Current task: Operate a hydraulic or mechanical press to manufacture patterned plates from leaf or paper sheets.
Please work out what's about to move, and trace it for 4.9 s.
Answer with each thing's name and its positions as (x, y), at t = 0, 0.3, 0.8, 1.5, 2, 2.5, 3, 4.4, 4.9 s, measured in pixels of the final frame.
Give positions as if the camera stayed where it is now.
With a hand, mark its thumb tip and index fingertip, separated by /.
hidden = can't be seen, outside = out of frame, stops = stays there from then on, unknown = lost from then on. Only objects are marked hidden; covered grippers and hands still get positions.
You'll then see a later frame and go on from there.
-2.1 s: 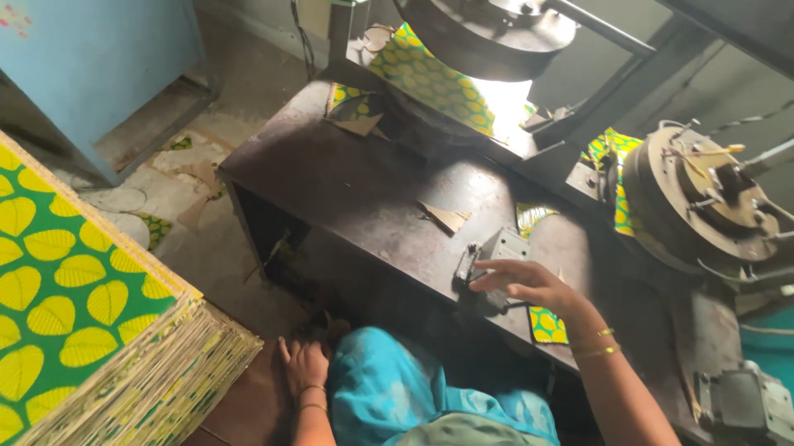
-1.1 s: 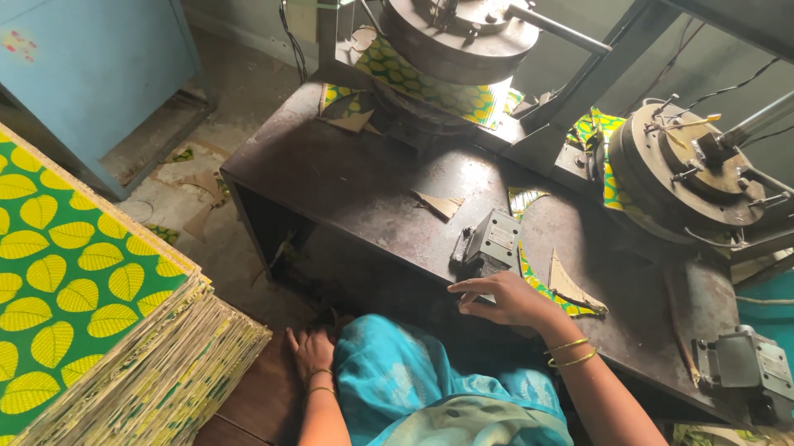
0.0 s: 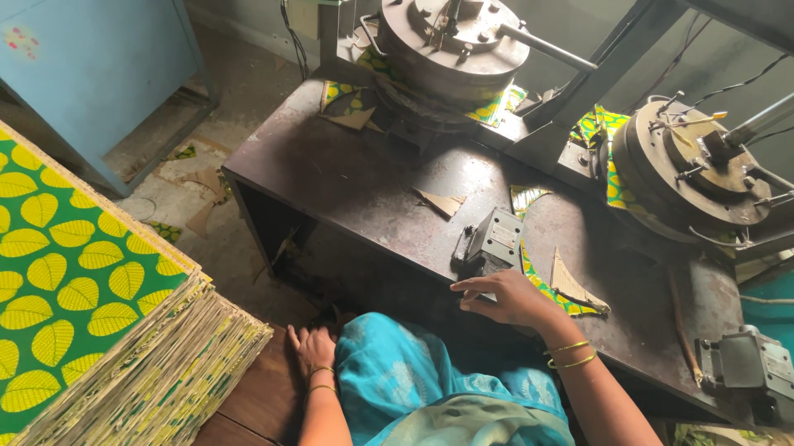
black valve lever: hidden hidden hidden hidden (513, 264) (513, 264) (513, 264) (500, 221) (505, 219)
green triangular paper scrap: hidden hidden (480, 116) (480, 116) (480, 116) (469, 139) (476, 193) stops
right hand: (465, 308)/(453, 289) (465, 307)/(454, 289) (466, 306)/(455, 288) (476, 274)/(469, 269) (492, 140)/(485, 149) (483, 139)/(480, 144) (488, 241)/(506, 204) (493, 210)/(499, 214) (495, 211)/(499, 217)

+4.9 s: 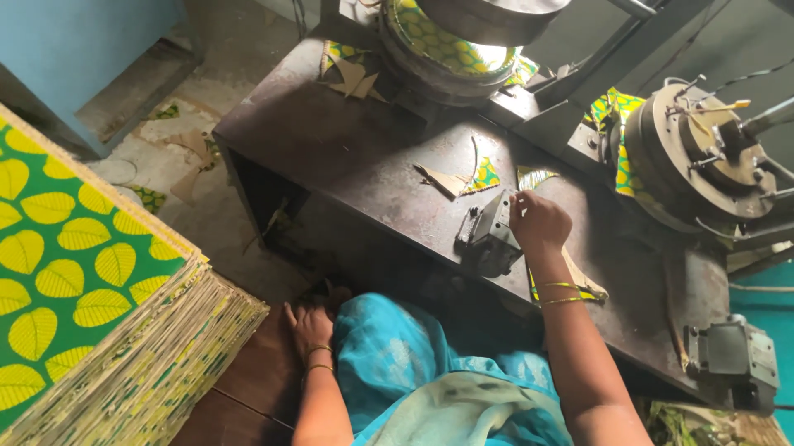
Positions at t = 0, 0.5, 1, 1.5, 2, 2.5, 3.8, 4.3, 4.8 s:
black valve lever: (520, 204) (525, 205) (541, 253) stops
leaf-patterned paper plate: (449, 47) (449, 47) (449, 47) (447, 16) (439, 17) (411, 99) (352, 189) (338, 204) (579, 236)
green and brown paper corner scraps: hidden hidden hidden hidden hidden hidden (481, 187) (496, 153) hidden
left hand: (327, 309)/(324, 309) (322, 308)/(322, 308) (325, 303)/(325, 305) (324, 309)/(326, 312) (320, 307)/(323, 308) (325, 302)/(321, 298) (325, 237)/(301, 230) (303, 269)/(294, 257) (383, 242)/(399, 229)
right hand: (513, 196)/(518, 203) (515, 196)/(517, 200) (521, 201)/(515, 200) (441, 86)/(458, 45) (457, 74)/(456, 62) (373, 166)/(370, 147) (415, 194)/(426, 184) (453, 152)/(477, 146) (700, 389)/(725, 384)

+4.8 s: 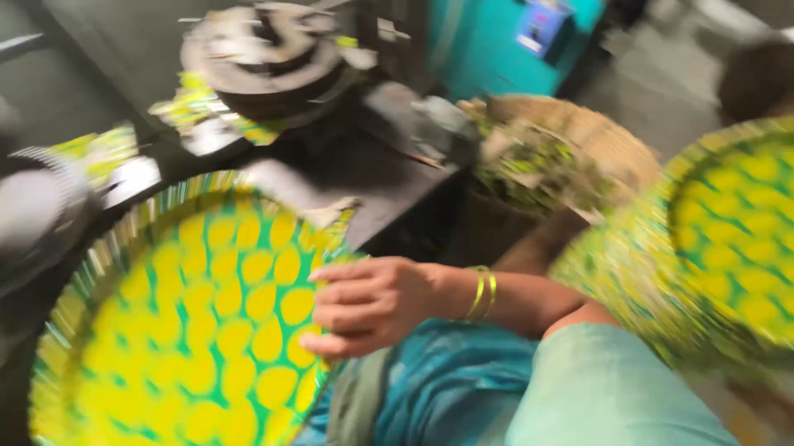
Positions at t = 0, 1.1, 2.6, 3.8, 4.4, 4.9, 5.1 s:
black valve lever: hidden (496, 110) (486, 57) (474, 69) (485, 80) (483, 75) (479, 76)
leaf-patterned paper plate: (192, 322) outside hidden hidden hidden hidden hidden
left hand: (196, 431)/(200, 397) (274, 362)/(277, 365) (327, 416)/(305, 410) (188, 375)/(198, 392) (184, 374)/(190, 399) stops
right hand: (320, 335)/(306, 332) outside (479, 49)/(483, 53) (475, 68)/(478, 75) (483, 79)/(485, 82) (482, 74)/(482, 77) (478, 73)/(479, 77)

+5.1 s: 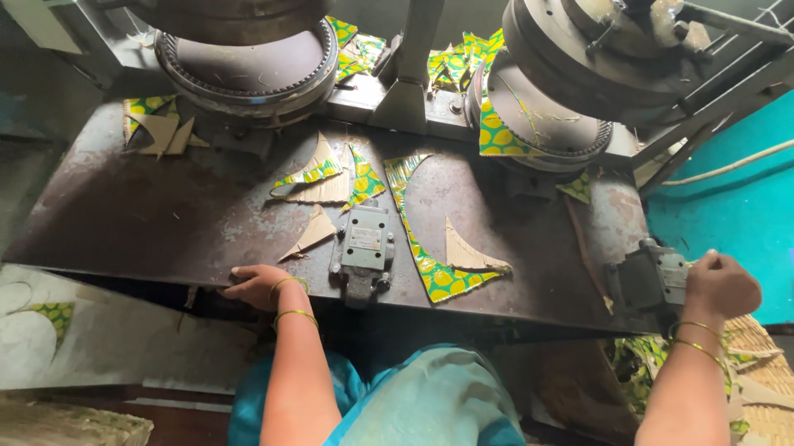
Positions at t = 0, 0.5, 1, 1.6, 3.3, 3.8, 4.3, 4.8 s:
black valve lever: (712, 266) (732, 320) stops
leaf-patterned paper plate: hidden hidden (548, 106) (548, 106) outside hidden hidden hidden
curved leaf-patterned paper offcut: (439, 280) (439, 280) (439, 280) (439, 280) (439, 280) (431, 294) (414, 301) (424, 289)
brown triangular paper scrap: (469, 253) (469, 253) (469, 253) (469, 253) (469, 253) (466, 263) (447, 292) (478, 289)
curved leaf-patterned paper offcut: (496, 138) (496, 138) (488, 158) (432, 243) (432, 243) (433, 278) (433, 282) (454, 276)
left hand: (232, 273)/(219, 291) (231, 273)/(221, 290) (235, 275)/(221, 294) (236, 271)/(223, 290) (243, 245)/(220, 268) (234, 271)/(228, 288) (234, 272)/(220, 291) (217, 269)/(204, 287)
right hand: (715, 265)/(712, 268) (560, 232)/(563, 221) (490, 172)/(487, 172) (531, 249)/(569, 232) outside (414, 326)/(453, 272) (408, 331)/(420, 283) (447, 315)/(440, 290)

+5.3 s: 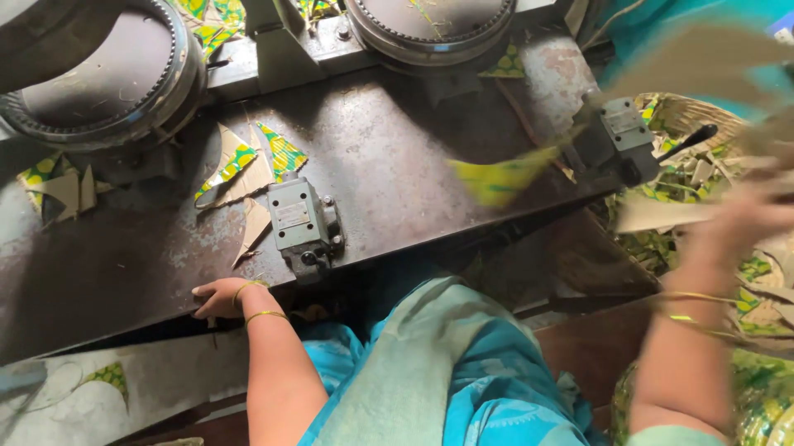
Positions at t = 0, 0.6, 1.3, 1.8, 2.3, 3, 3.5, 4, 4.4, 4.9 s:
green triangular paper scrap: (283, 152) (283, 152) (283, 152) (283, 152) (283, 152) (283, 152) (256, 186) (401, 243) (392, 397) outside
brown triangular paper scrap: (253, 225) (253, 225) (253, 225) (253, 225) (253, 225) (253, 225) (256, 289) (248, 312) (276, 419) hidden
green and brown paper corner scraps: (233, 170) (233, 170) (233, 170) (233, 170) (253, 181) (188, 260) (242, 278) (250, 307) (279, 410) outside
left hand: (193, 292)/(196, 309) (175, 304)/(175, 324) (187, 302)/(192, 327) (213, 271)/(163, 287) (289, 183)/(254, 152) (198, 254)/(176, 238) (310, 300)/(256, 251) (270, 315)/(269, 287) (298, 394)/(280, 367) (382, 444)/(371, 393)
right hand: (679, 160)/(729, 148) (637, 94)/(660, 70) (575, 60)/(591, 45) (498, 207)/(504, 176) (442, 212)/(448, 188) (439, 206)/(438, 184) (314, 177)/(279, 177) (428, 263)/(418, 217) (421, 324)/(413, 314) (423, 422)/(403, 378)

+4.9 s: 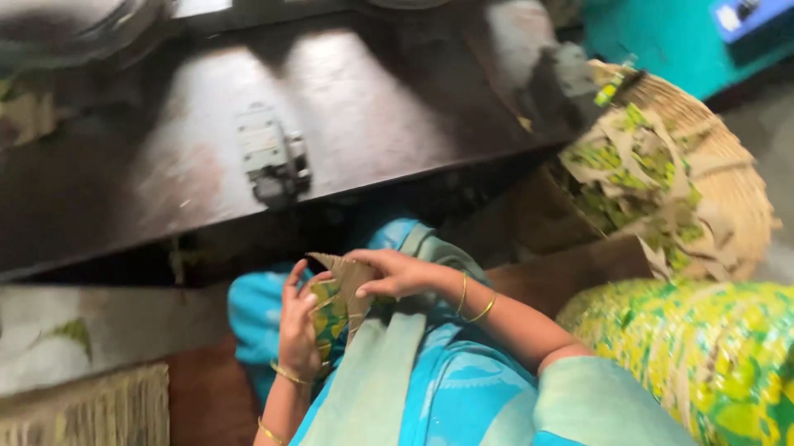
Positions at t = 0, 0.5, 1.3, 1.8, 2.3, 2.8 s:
bunch of brown and green paper scraps: (27, 114) (27, 114) (24, 112) (73, 156) (208, 219) (301, 240)
left hand: (322, 299)/(315, 262) (236, 259)/(236, 245) (44, 114)/outside (103, 158)/(76, 144) (226, 242)/(212, 213) (291, 266)/(277, 240)

